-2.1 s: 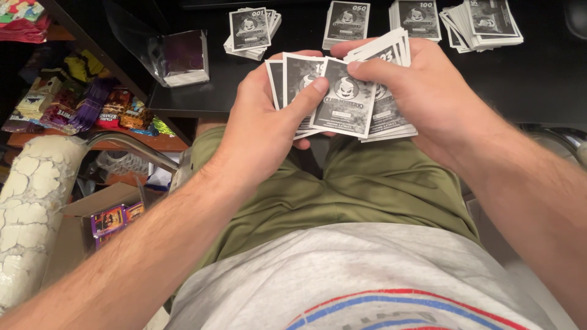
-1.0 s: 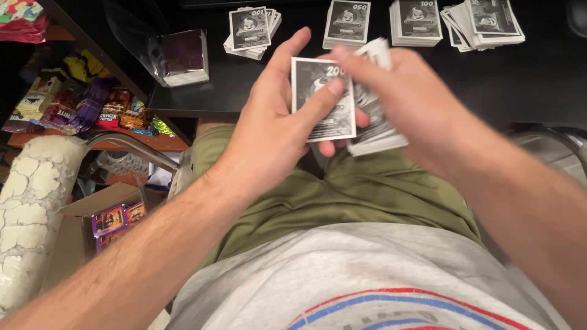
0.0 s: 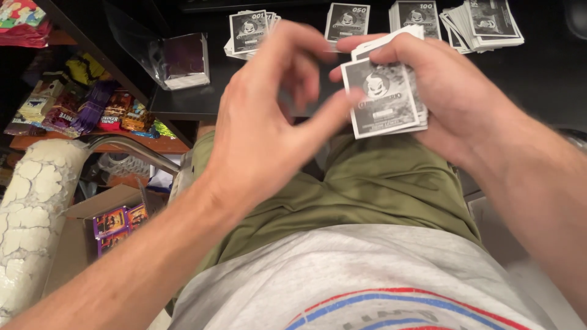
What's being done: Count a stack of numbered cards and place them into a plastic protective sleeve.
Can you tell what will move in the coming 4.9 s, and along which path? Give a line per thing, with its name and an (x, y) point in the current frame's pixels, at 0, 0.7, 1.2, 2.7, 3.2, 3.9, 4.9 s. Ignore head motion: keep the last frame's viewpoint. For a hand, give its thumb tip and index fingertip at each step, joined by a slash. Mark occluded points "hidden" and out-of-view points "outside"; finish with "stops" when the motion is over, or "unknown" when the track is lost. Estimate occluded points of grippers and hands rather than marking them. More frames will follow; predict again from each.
stack of numbered black-and-white cards with 200 on top: (383, 90) (343, 89) (338, 91) (363, 91) stops
left hand: (354, 94)/(330, 60) (372, 143)/(322, 88) (361, 137)/(326, 84) (365, 136)/(386, 41) (358, 103)/(355, 21) (314, 101)/(307, 76) (269, 121)/(274, 121)
right hand: (369, 60)/(337, 46) (345, 25)/(300, 62) (333, 40)/(303, 61) (449, 10)/(428, 25) outside/(441, 12) outside/(440, 12) (388, 51)/(400, 36)

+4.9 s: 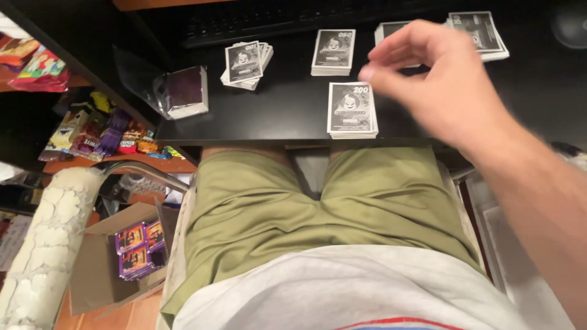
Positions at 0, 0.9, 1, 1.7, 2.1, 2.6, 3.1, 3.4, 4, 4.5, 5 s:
stack of numbered black-and-white cards with 200 on top: (352, 110) (354, 112) (354, 116) (301, 174) (293, 178) (281, 181) (285, 172) (285, 163) (293, 168) (344, 109) (348, 111)
clear plastic protective sleeve: hidden (257, 229) (258, 230) (267, 253) (267, 253) (267, 253) hidden hidden hidden hidden hidden
left hand: (254, 149)/(262, 146) (292, 184)/(298, 182) (302, 186)/(305, 184) (297, 171)/(319, 165) (301, 174)/(319, 161) (289, 168)/(306, 153) (275, 156)/(299, 153) (272, 151)/(291, 142) (285, 149)/(312, 147) (312, 178)/(310, 159) (322, 152)/(328, 132)
right hand: (362, 77)/(373, 62) (332, 160)/(350, 106) (340, 164)/(349, 114) (279, 228)/(256, 122) (271, 228)/(270, 122) (277, 196)/(265, 180) (285, 182)/(271, 162) (290, 177)/(290, 158) (295, 180)/(282, 164) (341, 126)/(333, 105) (352, 126)/(341, 105)

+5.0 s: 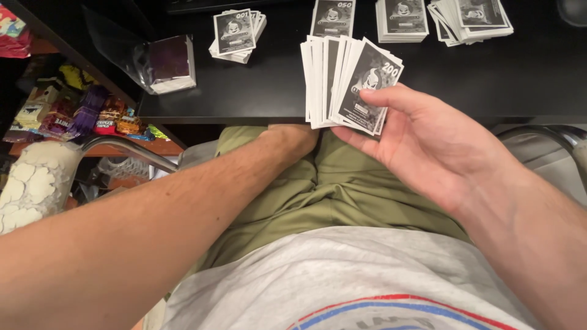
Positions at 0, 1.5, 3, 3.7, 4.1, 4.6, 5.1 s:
stack of numbered black-and-white cards with 200 on top: (351, 85) (395, 50) (315, 97) (306, 90) (297, 91) (307, 91) (310, 87)
left hand: (318, 134)/(323, 114) (271, 114)/(273, 79) (283, 73)/(307, 81) (281, 71)/(291, 65) (287, 82)/(287, 70) (290, 78)/(300, 72) (274, 67)/(272, 56)
right hand: (361, 94)/(347, 74) (401, 62)/(396, 38) (336, 107)/(321, 85) (340, 104)/(334, 80) (326, 108)/(320, 81) (333, 106)/(323, 79) (340, 106)/(340, 82)

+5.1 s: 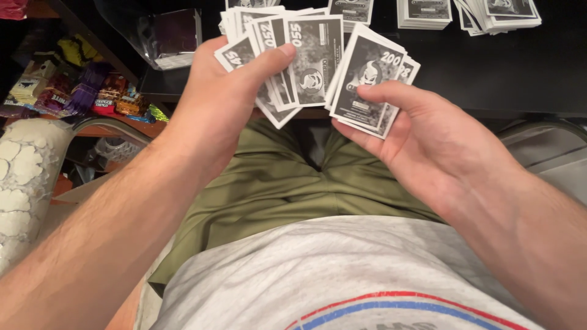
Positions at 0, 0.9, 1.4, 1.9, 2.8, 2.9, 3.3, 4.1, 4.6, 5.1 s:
stack of numbered black-and-white cards with 200 on top: (326, 72) (313, 72) (317, 76) (318, 78) (319, 76) (320, 77) (312, 72) stops
left hand: (289, 48)/(287, 37) (291, 42)/(282, 35) (312, 50)/(321, 42) (313, 59)/(320, 51) (315, 75)/(323, 57) (316, 84)/(326, 60) (297, 52)/(308, 34) (294, 46)/(289, 26) (291, 47)/(291, 32) (293, 46)/(272, 25)
right hand: (357, 93)/(357, 68) (340, 96)/(340, 82) (338, 96)/(327, 73) (341, 92)/(329, 71) (351, 96)/(340, 70) (350, 93)/(342, 67) (349, 93)/(347, 69) (346, 100)/(341, 74) (348, 100)/(340, 70) (350, 101)/(347, 75)

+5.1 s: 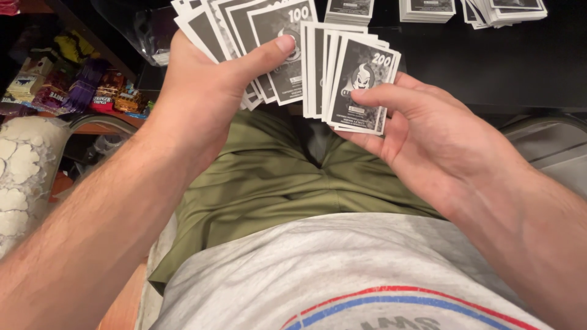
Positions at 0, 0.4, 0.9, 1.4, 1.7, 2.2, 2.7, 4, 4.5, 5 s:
stack of numbered black-and-white cards with 200 on top: (307, 64) (312, 68) (309, 68) (308, 67) (306, 70) (303, 67) (304, 65) hidden hidden (504, 51)
left hand: (290, 41)/(269, 20) (311, 59)/(312, 39) (316, 60)/(316, 34) (300, 59)/(300, 44) (311, 56)/(314, 35) (311, 53)/(294, 18) (305, 50)/(287, 20) unknown
right hand: (349, 96)/(345, 70) (349, 92)/(336, 62) (348, 85)/(335, 63) (350, 89)/(344, 62) (344, 97)/(337, 67) (349, 95)/(343, 70) (354, 98)/(361, 72) unknown

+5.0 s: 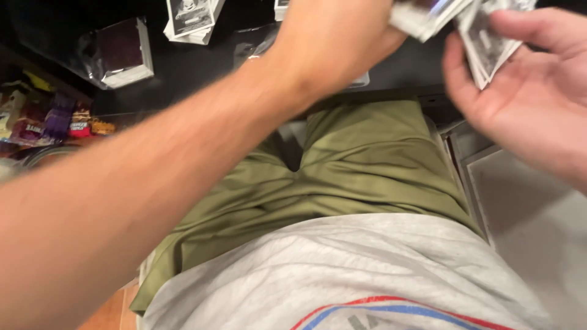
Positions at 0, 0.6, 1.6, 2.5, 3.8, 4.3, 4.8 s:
stack of numbered black-and-white cards with 200 on top: (472, 27) (341, 57) (311, 122) (333, 83) outside outside (382, 28)
clear plastic protective sleeve: (298, 59) (298, 59) (298, 59) (298, 59) (338, 68) (331, 109) (327, 140)
left hand: (400, 20)/(381, 20) (325, 56)/(333, 40) (340, 102)/(365, 108) (341, 62)/(387, 102) (325, 40)/(342, 32) (350, 73)/(351, 64) (329, 93)/(326, 101)
right hand: (496, 19)/(485, 9) (382, 57)/(374, 37) (296, 173)/(264, 36) (298, 141)/(356, 80) (479, 0)/outside (476, 5)/outside (396, 28)/(364, 37)

